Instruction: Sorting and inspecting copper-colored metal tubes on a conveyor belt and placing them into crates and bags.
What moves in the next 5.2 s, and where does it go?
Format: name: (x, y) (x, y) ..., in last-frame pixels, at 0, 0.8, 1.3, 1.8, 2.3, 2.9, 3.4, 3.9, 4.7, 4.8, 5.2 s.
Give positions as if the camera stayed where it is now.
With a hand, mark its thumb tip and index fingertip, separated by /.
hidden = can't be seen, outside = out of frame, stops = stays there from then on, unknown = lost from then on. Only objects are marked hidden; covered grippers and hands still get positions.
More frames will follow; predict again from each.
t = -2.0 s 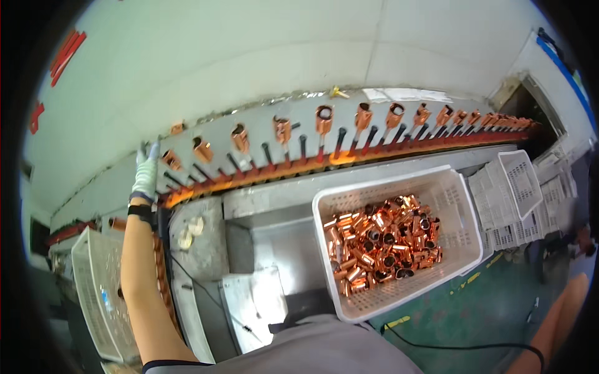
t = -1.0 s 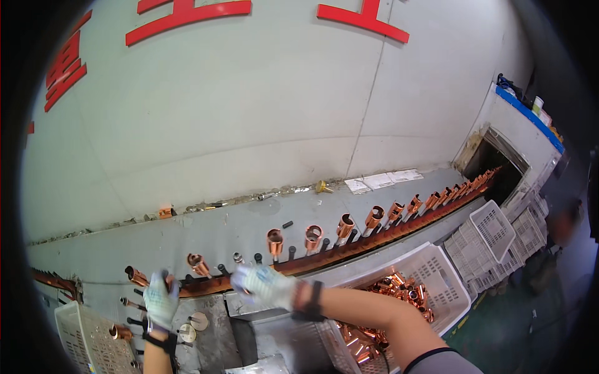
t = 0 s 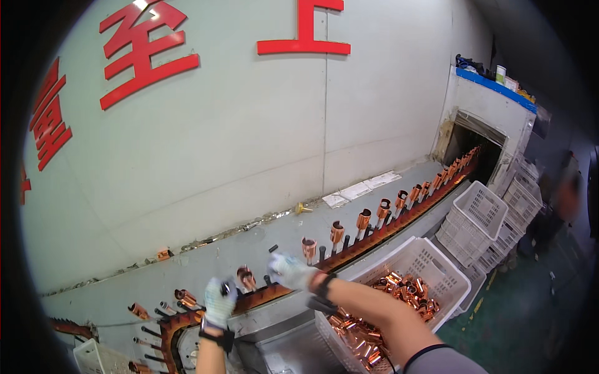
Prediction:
copper tube: (165, 254) (167, 261) (168, 264) (139, 264) (173, 253) hidden hidden hidden hidden hidden hidden
round metal disc holder: (190, 359) (190, 359) (190, 359) (190, 359) (190, 359) (190, 359) (190, 359) (190, 359) outside (365, 342) (398, 268)
copper tube: (310, 249) (278, 275) hidden hidden hidden hidden hidden hidden hidden hidden hidden
left hand: (238, 286)/(234, 280) (173, 232)/(170, 232) (162, 267)/(159, 267) (137, 264)/(129, 253) (167, 261)/(158, 232) (321, 312)/(303, 282) (173, 296)/(169, 293) outside outside (406, 347)/(375, 352) (288, 339)/(253, 362)
right hand: (278, 271)/(275, 264) (269, 273)/(262, 270) (235, 298)/(224, 292) (200, 304)/(192, 298) (244, 344)/(232, 344) (420, 308)/(413, 301) (401, 283)/(387, 275) (386, 287)/(370, 289) (384, 344)/(349, 340) (409, 341)/(370, 337) (422, 262)/(409, 262)

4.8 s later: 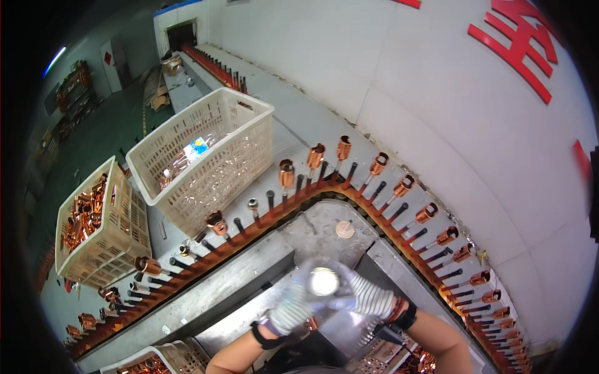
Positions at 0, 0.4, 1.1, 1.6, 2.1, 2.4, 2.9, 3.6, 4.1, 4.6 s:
round metal disc holder: (324, 281) (403, 306) (385, 301) (374, 297) stops
copper tube: hidden hidden (351, 280) (370, 304) (441, 363) (491, 363) hidden hidden hidden hidden
copper tube: hidden hidden (455, 244) (455, 244) (466, 264) (465, 314) hidden hidden hidden hidden
copper tube: hidden hidden hidden hidden hidden (518, 315) (510, 300) hidden hidden hidden
left hand: (327, 294)/(320, 266) (318, 191)/(291, 171) (385, 308)/(382, 295) (371, 303)/(364, 295) (435, 362)/(431, 344) (484, 362)/(481, 350) (501, 295)/(504, 284) (513, 331)/(521, 320) outside (404, 373)/(399, 366)
right hand: (333, 299)/(334, 263) (416, 312)/(414, 301) (381, 317)/(379, 300) (457, 254)/(459, 245) (492, 296)/(495, 285) (498, 347)/(504, 334) (513, 321)/(519, 314) (520, 341)/(523, 336) (513, 357)/(518, 351) (517, 348)/(521, 344)

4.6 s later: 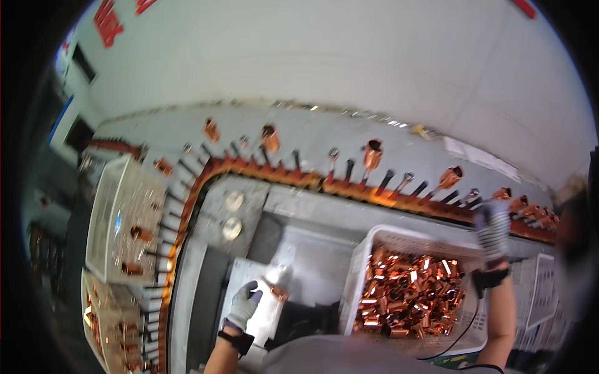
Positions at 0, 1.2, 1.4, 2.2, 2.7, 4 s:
copper tube: (278, 293) (373, 307) (400, 325) hidden hidden hidden
metal holder stem: (266, 282) (352, 285) (387, 309) (455, 267) (463, 169) (449, 168)
copper tube: hidden (530, 196) (530, 196) (544, 201) (561, 270) hidden
left hand: (263, 295)/(255, 285) (356, 299)/(363, 290) (375, 317)/(391, 298) (449, 274)/(446, 268) (455, 162)/(449, 158) (468, 218)/(454, 205)
right hand: (485, 208)/(487, 199) (358, 325)/(370, 283) (390, 337)/(399, 308) (512, 210)/(524, 185) (530, 270)/(534, 263) (547, 220)/(547, 210)

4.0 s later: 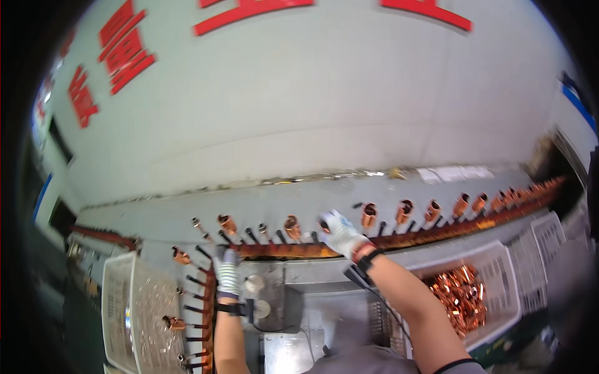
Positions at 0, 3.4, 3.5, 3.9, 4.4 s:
left hand: (231, 251)/(227, 245) (476, 234)/(474, 223) (488, 263)/(489, 254) (459, 171)/(458, 180) (502, 263)/(502, 252)
right hand: (319, 233)/(322, 223) (489, 340)/(490, 337) stops

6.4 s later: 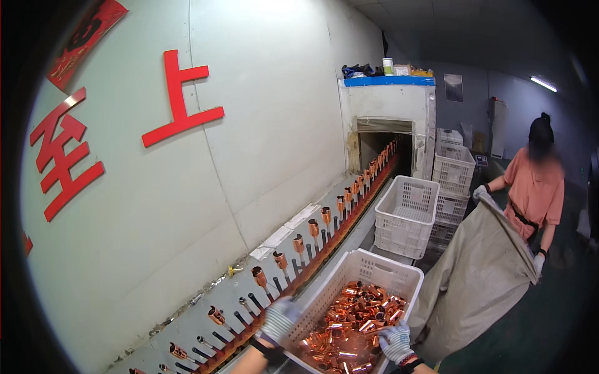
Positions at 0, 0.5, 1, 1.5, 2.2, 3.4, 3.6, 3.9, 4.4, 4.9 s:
copper tube: hidden hidden hidden hidden hidden (314, 217) (298, 218) hidden hidden hidden
copper tube: hidden hidden hidden hidden hidden hidden hidden hidden (335, 200) (315, 206)
left hand: (299, 309)/(296, 309) (272, 264)/(275, 275) (302, 311)/(307, 309) (326, 287)/(326, 287) (324, 254)/(321, 249) (369, 238)/(366, 235) (302, 218)/(292, 215) (383, 257)/(377, 253) (366, 227)/(361, 225) (317, 197)/(317, 199)
right hand: (380, 340)/(380, 336) (382, 338)/(383, 334) (385, 329)/(386, 325) (402, 316)/(402, 312) (409, 310)/(408, 307) (407, 311)/(405, 307) (399, 314)/(399, 311) (404, 313)/(404, 310) (405, 308)/(406, 306) (398, 311)/(399, 308)

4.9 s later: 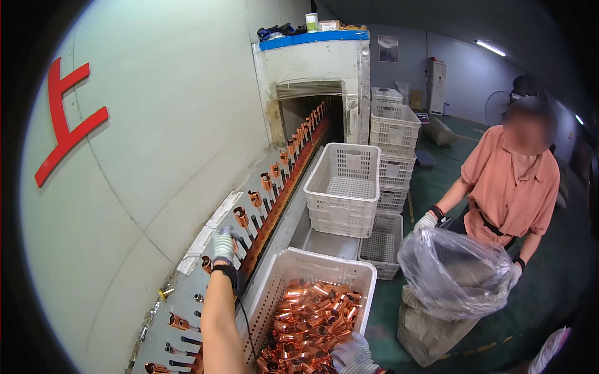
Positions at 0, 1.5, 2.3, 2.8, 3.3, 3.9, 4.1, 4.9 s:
white perforated plastic crate: (309, 318) (314, 357) (357, 302) (382, 288) (431, 236) (446, 188) (446, 176) (470, 165)
left hand: (228, 225)/(231, 225) outside (347, 278)/(326, 244) (464, 171)/(420, 172) (513, 92)/(476, 99) (539, 112)/(518, 108) (540, 112)/(521, 108) (563, 125)/(545, 121)
right hand: (336, 363)/(337, 358) (403, 319)/(393, 321) (447, 332)/(432, 333) (472, 318)/(457, 320) unknown

